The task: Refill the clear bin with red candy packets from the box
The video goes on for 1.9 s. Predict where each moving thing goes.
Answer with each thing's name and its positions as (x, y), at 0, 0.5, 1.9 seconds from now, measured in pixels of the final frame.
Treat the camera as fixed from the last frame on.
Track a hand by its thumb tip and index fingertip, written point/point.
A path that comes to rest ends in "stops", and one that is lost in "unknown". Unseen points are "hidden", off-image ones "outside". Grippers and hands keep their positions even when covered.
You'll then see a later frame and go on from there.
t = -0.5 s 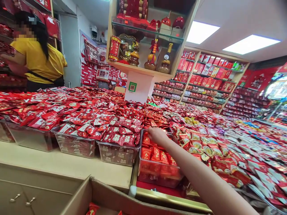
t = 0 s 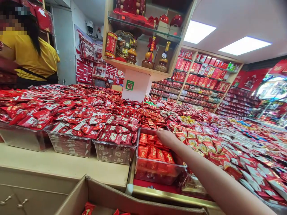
red candy packet with gold lettering: hidden outside (149, 204)
right hand: (158, 137)/(158, 136) (157, 173)/(155, 174) (158, 205)/(157, 184)

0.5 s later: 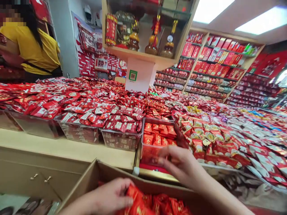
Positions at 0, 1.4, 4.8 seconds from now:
red candy packet with gold lettering: (137, 202) (153, 185) hidden
left hand: (137, 206)/(138, 199) (152, 188)/(152, 174) unknown
right hand: (160, 158)/(159, 159) (162, 186)/(160, 168) (145, 191)/(148, 187)

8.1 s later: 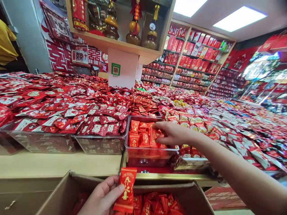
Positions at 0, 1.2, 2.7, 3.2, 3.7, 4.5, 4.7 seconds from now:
red candy packet with gold lettering: hidden outside hidden hidden (152, 128) (163, 143) (163, 144)
left hand: (127, 183)/(129, 179) outside unknown
right hand: (159, 140)/(154, 132) outside/(143, 210) (161, 160)/(158, 162) (160, 139)/(160, 135) (161, 131)/(158, 130) (162, 128)/(159, 126) (162, 131)/(159, 130)

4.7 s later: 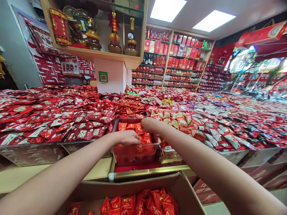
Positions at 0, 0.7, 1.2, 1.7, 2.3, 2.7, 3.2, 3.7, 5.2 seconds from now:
left hand: (140, 143)/(134, 145) (133, 146)/(135, 146) (132, 138)/(132, 138) (136, 138)/(132, 139) (138, 138)/(136, 138) (136, 140)/(135, 139) (135, 145)/(133, 137) (121, 149)/(129, 143) (127, 143)/(133, 139)
right hand: (144, 130)/(143, 130) (145, 144)/(144, 142) (145, 144)/(143, 143) (145, 142)/(143, 143) (145, 141)/(142, 141) (143, 142)/(138, 139) (137, 145)/(137, 143) (138, 145)/(137, 142) (141, 145)/(137, 141)

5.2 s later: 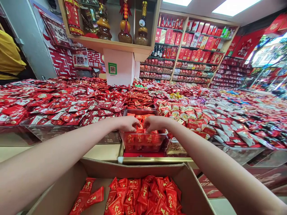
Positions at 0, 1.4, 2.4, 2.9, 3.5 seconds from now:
red candy packet with gold lettering: hidden hidden (134, 174) (172, 129) (167, 113)
left hand: (134, 131)/(140, 128) (119, 186)/(126, 188) (136, 193)/(141, 164) (149, 128)/(151, 126) (156, 137)/(154, 135)
right hand: (148, 134)/(144, 130) (161, 188)/(158, 193) (138, 172)/(137, 173) (179, 126)/(175, 125) (173, 110)/(169, 110)

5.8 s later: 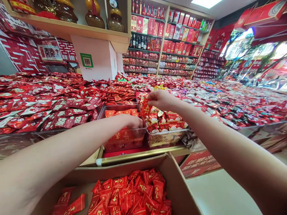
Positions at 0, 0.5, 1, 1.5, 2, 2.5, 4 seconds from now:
red candy packet with gold lettering: (145, 109) (145, 109) (142, 113) (138, 123) (135, 130) hidden hidden
left hand: (146, 132)/(139, 133) (144, 133)/(137, 134) (138, 131)/(135, 131) (127, 130)/(130, 128) (130, 129)/(129, 129) (130, 133)/(127, 133) (127, 129)/(128, 129)
right hand: (149, 103)/(149, 104) (149, 104)/(149, 105) (146, 108)/(145, 108) (138, 117)/(135, 117) (136, 124)/(132, 125) (138, 127)/(134, 128) (137, 127)/(136, 126)

